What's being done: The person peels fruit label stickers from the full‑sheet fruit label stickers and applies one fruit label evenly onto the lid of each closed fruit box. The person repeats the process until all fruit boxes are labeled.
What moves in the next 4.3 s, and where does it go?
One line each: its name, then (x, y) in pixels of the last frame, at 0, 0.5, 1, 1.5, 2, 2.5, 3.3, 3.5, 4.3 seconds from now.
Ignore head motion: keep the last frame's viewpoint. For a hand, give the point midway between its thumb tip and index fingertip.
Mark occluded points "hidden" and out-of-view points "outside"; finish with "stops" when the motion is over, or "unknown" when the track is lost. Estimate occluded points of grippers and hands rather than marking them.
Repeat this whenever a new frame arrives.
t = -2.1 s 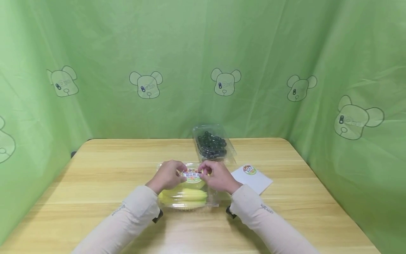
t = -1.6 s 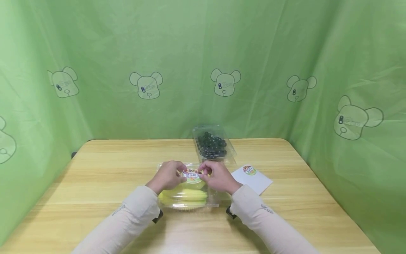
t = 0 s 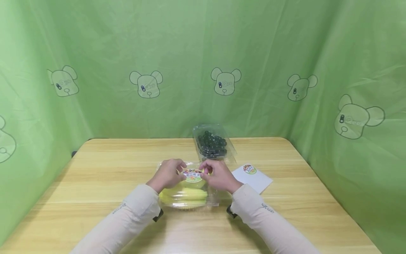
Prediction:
clear plastic box of bananas: (186, 186) (186, 186) (186, 186) (186, 186) (186, 186) (185, 186) (184, 186) (184, 186) (177, 183)
oval colorful fruit label sticker: (193, 175) (192, 175) (192, 175) (192, 175) (192, 175) (192, 175) (191, 175) (191, 175) (184, 172)
left hand: (196, 172) (192, 159) (163, 155) (154, 172) (163, 175) (165, 175) (165, 176) (164, 175) (158, 172)
right hand: (210, 172) (214, 166) (236, 158) (236, 170) (227, 175) (225, 175) unknown

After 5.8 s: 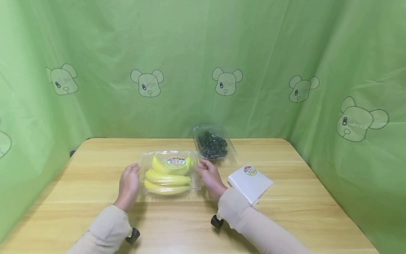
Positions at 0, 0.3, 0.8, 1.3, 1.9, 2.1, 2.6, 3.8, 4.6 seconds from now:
clear plastic box of bananas: (169, 174) (169, 171) (169, 167) (168, 164) (168, 159) (168, 159) (170, 159) (168, 154) (167, 152)
oval colorful fruit label sticker: (175, 162) (175, 160) (174, 156) (174, 153) (175, 149) (174, 148) (175, 147) (174, 144) (172, 142)
left hand: (148, 164) (148, 162) (148, 159) (148, 157) (151, 156) stops
right hand: (207, 162) (207, 159) (206, 156) (206, 157) (205, 157) (205, 156) (205, 155) (203, 153) (201, 153)

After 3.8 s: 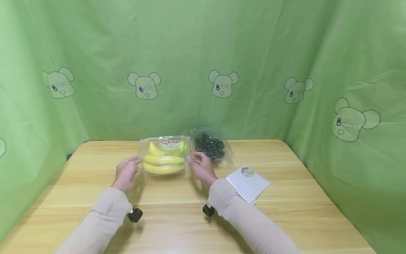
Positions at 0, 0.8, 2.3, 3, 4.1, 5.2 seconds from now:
clear plastic box of bananas: (165, 156) (164, 154) (164, 153) (165, 151) (165, 148) (166, 147)
left hand: (151, 157) (150, 157) (153, 153) (155, 154) (154, 152) (158, 153)

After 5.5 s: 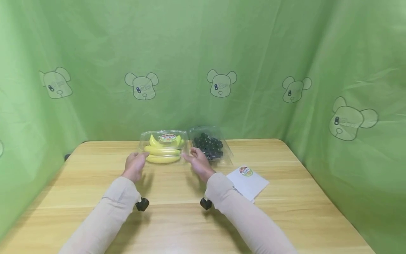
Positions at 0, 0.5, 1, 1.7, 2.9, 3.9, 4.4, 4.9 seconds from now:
left hand: (153, 152) (155, 148) (160, 147) (172, 146) (186, 147) (185, 149) stops
right hand: (198, 150) (202, 146) (211, 143) (221, 150) (232, 154) (238, 156) (241, 156) (246, 156)

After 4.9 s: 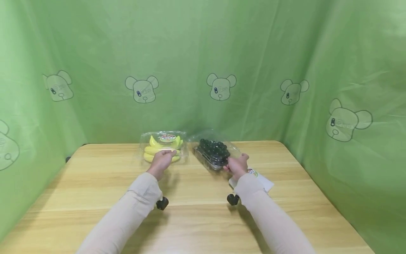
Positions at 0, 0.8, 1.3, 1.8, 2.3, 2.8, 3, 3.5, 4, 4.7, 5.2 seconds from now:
left hand: (184, 151) (193, 150) (198, 150) (204, 152) (204, 149) (200, 146) stops
right hand: (245, 157) (250, 155) (253, 155) (254, 156) (253, 158) (251, 160) (251, 160) (250, 161) (251, 162) (251, 159) (251, 158)

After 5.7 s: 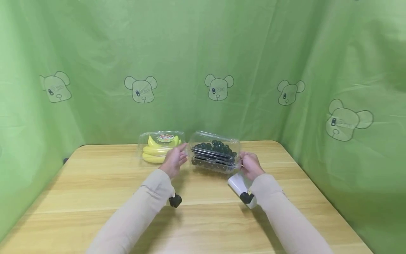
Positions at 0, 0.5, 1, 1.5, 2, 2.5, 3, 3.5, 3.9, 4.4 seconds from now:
clear plastic box of dark grapes: (214, 153) (213, 152) (209, 156) (206, 160) (204, 163) (202, 166) (201, 171) (199, 175) (199, 177) (197, 181)
left hand: (196, 144) (193, 142) (190, 148) (189, 153) (187, 157) (186, 161) (186, 167) (184, 171) (183, 174) (182, 179)
right hand: (248, 154) (248, 151) (246, 154) (243, 157) (242, 158) (240, 161) (239, 164) (238, 168) (237, 171) (235, 174)

